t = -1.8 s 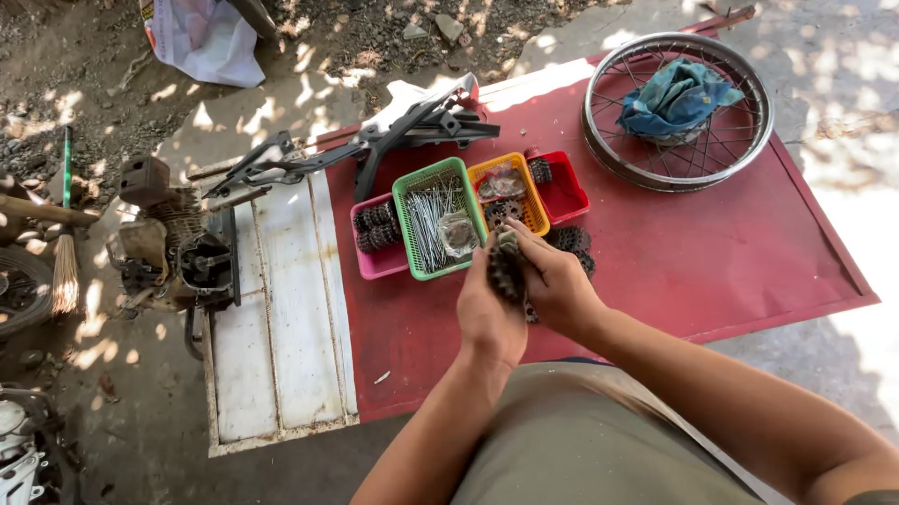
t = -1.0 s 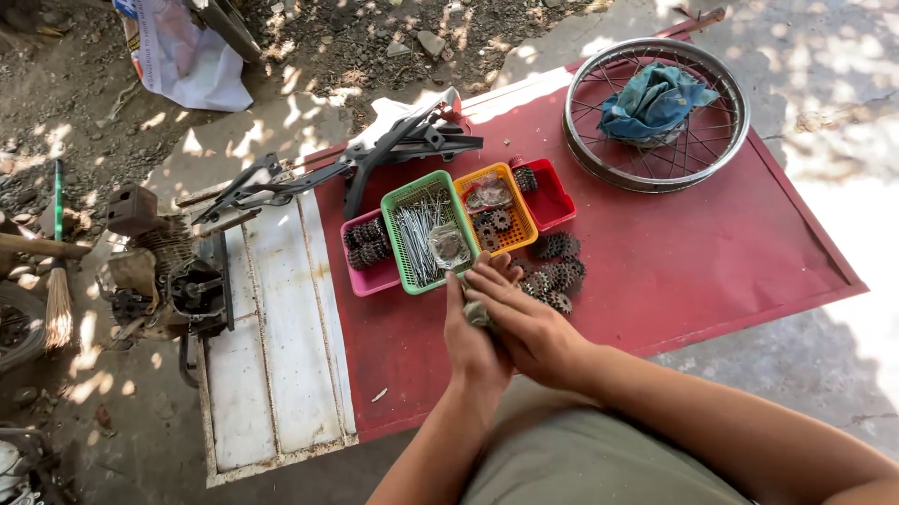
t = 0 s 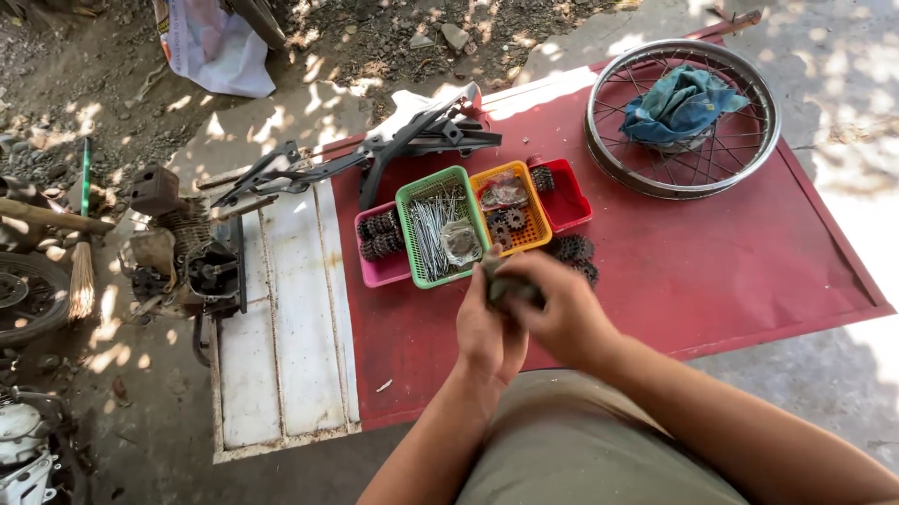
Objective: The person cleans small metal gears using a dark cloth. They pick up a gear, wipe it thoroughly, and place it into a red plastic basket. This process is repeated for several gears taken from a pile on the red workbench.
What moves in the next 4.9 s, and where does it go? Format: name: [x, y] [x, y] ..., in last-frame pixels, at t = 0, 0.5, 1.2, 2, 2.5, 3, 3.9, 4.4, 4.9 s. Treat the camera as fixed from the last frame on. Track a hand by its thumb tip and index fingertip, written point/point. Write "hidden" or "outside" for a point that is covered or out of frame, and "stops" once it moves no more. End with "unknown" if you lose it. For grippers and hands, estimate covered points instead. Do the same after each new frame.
dark grey-green cloth: [514, 290] [490, 309] [508, 307] [505, 297] [497, 300] [514, 263] [543, 271] [501, 271] [504, 262]
small dark metal gear: [494, 288] [497, 292] [497, 290] [493, 285] [502, 313] [508, 293] [512, 293] [496, 292] [498, 285]
left hand: [474, 271]/[498, 250] [470, 274]/[504, 262] [467, 266]/[501, 254] [458, 262]/[495, 248] [467, 262]/[515, 254] [464, 263]/[517, 261] [526, 305]/[509, 256] [479, 260]/[488, 266] [472, 254]/[481, 262]
right hand: [512, 305]/[496, 274] [501, 322]/[484, 307] [516, 327]/[490, 324] [514, 317]/[496, 320] [505, 308]/[493, 302] [531, 270]/[515, 260] [553, 268]/[532, 258] [510, 290]/[491, 255] [526, 282]/[489, 251]

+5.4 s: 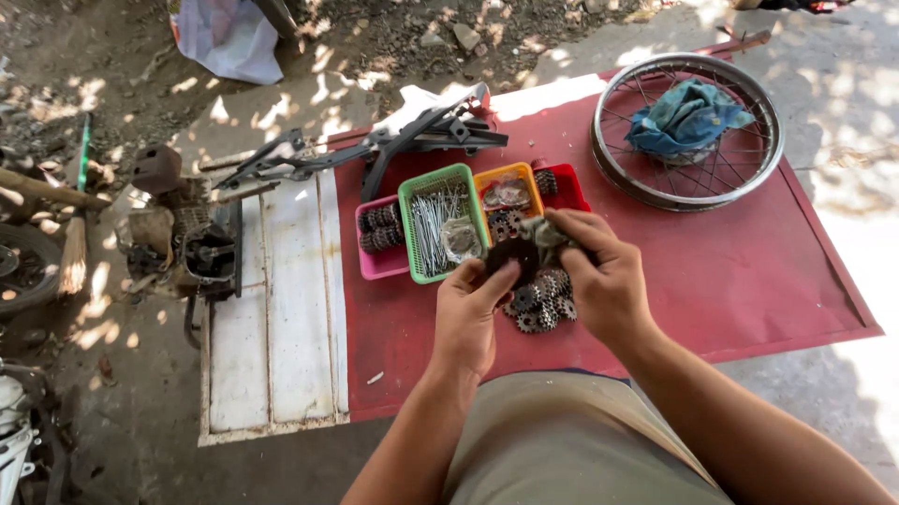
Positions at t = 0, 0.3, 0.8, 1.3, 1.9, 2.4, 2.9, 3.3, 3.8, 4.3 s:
dark grey-green cloth: [546, 236] [518, 252] [510, 255] [501, 244] [520, 235] [504, 255] [489, 254] [488, 280] [476, 241] [490, 246]
small dark metal gear: [511, 262] [485, 256] [475, 253] [492, 271] [504, 269] [493, 259] [481, 265] [480, 247] [476, 272] [484, 268]
left hand: [516, 266]/[503, 272] [489, 248]/[485, 250] [481, 245]/[476, 243] [483, 262]/[484, 237] [491, 271]/[497, 245] [474, 261]/[484, 240] [465, 254]/[479, 234] [454, 248]/[466, 228] [445, 225]/[491, 207] [458, 222]/[510, 206]
right hand: [565, 253]/[545, 212] [540, 288]/[518, 255] [532, 292]/[505, 259] [509, 272]/[485, 247] [523, 263]/[508, 234] [517, 283]/[493, 268] [493, 289]/[472, 270] [481, 307]/[464, 293] [493, 272]/[474, 257] [494, 280]/[471, 260]

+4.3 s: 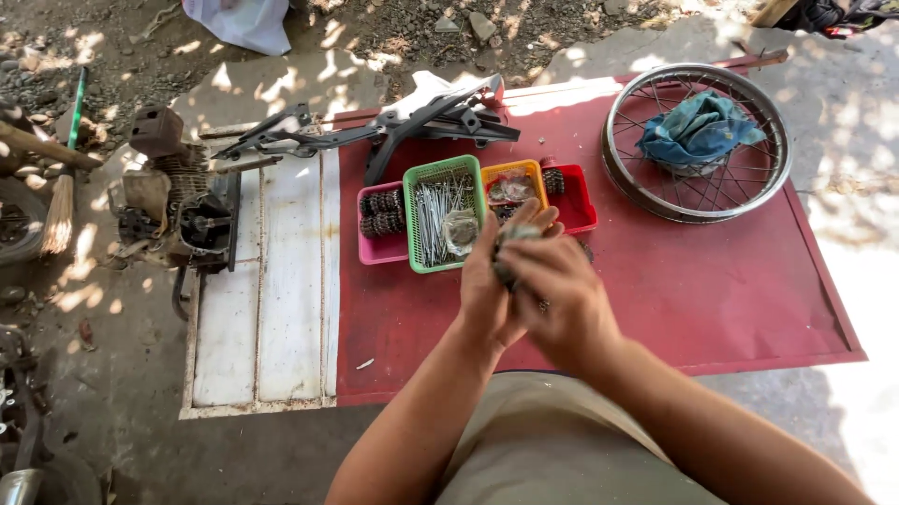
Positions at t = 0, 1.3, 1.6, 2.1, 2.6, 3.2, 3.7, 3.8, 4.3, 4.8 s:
dark grey-green cloth: [517, 241] [510, 268] [520, 264] [524, 274] [525, 275] [525, 276] [523, 276] [543, 259] [547, 236] [561, 214]
small dark metal gear: [504, 264] [503, 250] [508, 271] [511, 270] [509, 265] [509, 255] [513, 249] [524, 265] [544, 240] [552, 205]
left hand: [483, 214]/[535, 202] [473, 215]/[526, 206] [477, 223]/[530, 212] [479, 235]/[525, 228] [480, 226]/[532, 215] [478, 218]/[534, 214] [486, 209]/[536, 210] [502, 220]/[542, 220] [532, 209]/[558, 213] [540, 175]/[547, 195]
right hand: [518, 277]/[497, 255] [517, 294]/[494, 268] [519, 298]/[497, 268] [520, 299]/[504, 263] [531, 302]/[503, 266] [533, 296]/[510, 266] [527, 295]/[510, 265] [549, 274]/[535, 245] [551, 247]/[540, 222] [551, 211]/[554, 205]

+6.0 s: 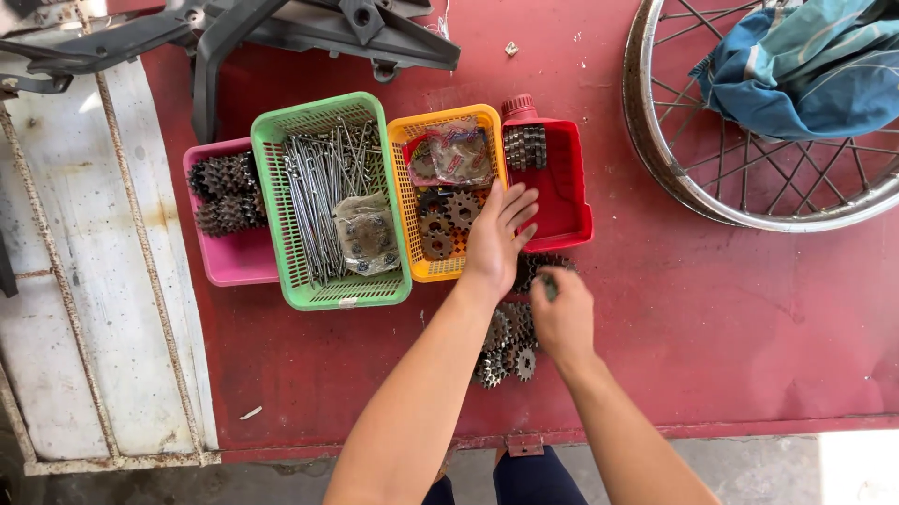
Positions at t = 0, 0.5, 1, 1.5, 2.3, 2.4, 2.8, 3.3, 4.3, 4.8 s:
dark grey-green cloth: [548, 285] [524, 287] [609, 502] outside outside outside outside outside outside outside
small dark metal gear: hidden [493, 333] outside outside outside outside outside outside outside outside
left hand: [497, 183]/[522, 185] [485, 311]/[489, 306] [574, 470]/[605, 457] outside outside outside outside outside outside outside
right hand: [540, 280]/[538, 270] [515, 307]/[539, 280] outside/[615, 481] outside outside outside outside outside outside outside

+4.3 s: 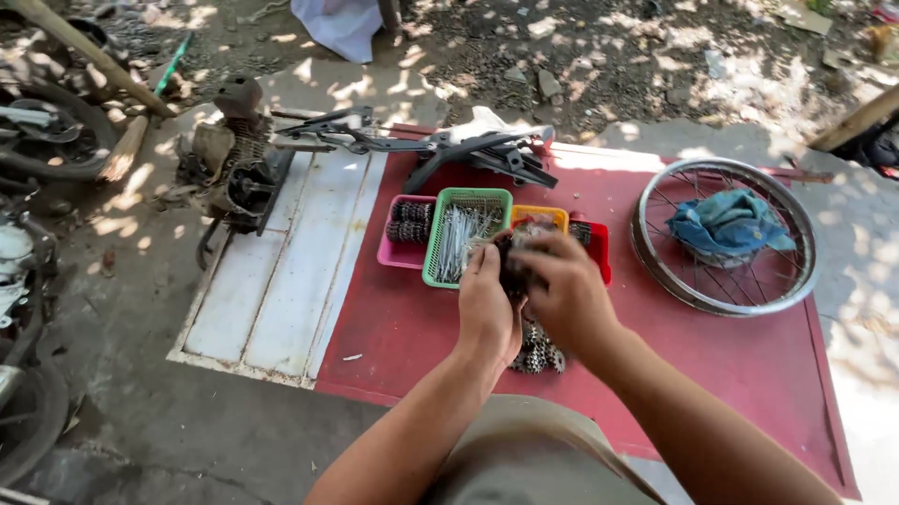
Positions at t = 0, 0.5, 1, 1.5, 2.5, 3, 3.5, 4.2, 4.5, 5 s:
dark grey-green cloth: [527, 252] [516, 276] [515, 296] [470, 299] [475, 300] [544, 323] [497, 307] [557, 273] [537, 300] [567, 279]
small dark metal gear: [510, 264] [503, 272] [502, 285] [471, 297] [490, 278] [502, 283] [508, 286] [502, 277] [506, 294] [522, 286]
left hand: [489, 246]/[504, 231] [476, 244]/[517, 244] [493, 234]/[506, 246] [460, 238]/[517, 243] [455, 206]/[519, 202] [507, 238]/[507, 196] [473, 235]/[540, 247] [467, 262]/[527, 250] [505, 313]/[508, 207] [546, 303]/[550, 265]
right hand: [535, 283]/[510, 256] [528, 311]/[502, 278] [510, 308]/[495, 275] [477, 321]/[448, 289] [490, 329]/[451, 303] [547, 315]/[537, 282] [499, 327]/[475, 303] [554, 285]/[544, 252] [523, 303]/[510, 281] [562, 266]/[549, 251]

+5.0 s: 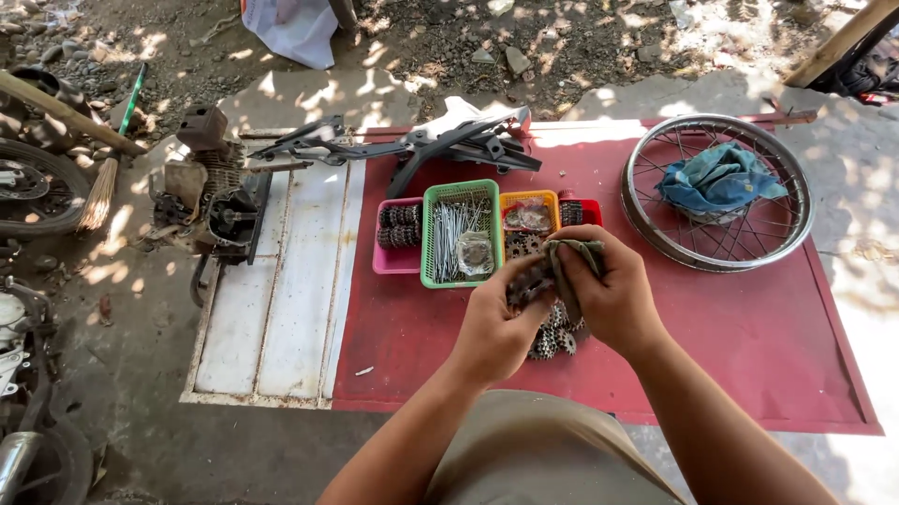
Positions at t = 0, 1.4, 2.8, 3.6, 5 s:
dark grey-green cloth: [573, 269] [587, 259] [535, 264] [610, 298] [576, 242]
small dark metal gear: [530, 285] [561, 276] [510, 266] [594, 282] [567, 241]
left hand: [557, 298]/[554, 258] [556, 283]/[557, 277] [502, 248]/[517, 244] [609, 271]/[620, 265] [563, 226]/[571, 230]
right hand: [565, 257]/[550, 245] [574, 263]/[560, 242] [532, 266]/[513, 235] [598, 300]/[592, 284] [566, 244]/[575, 235]

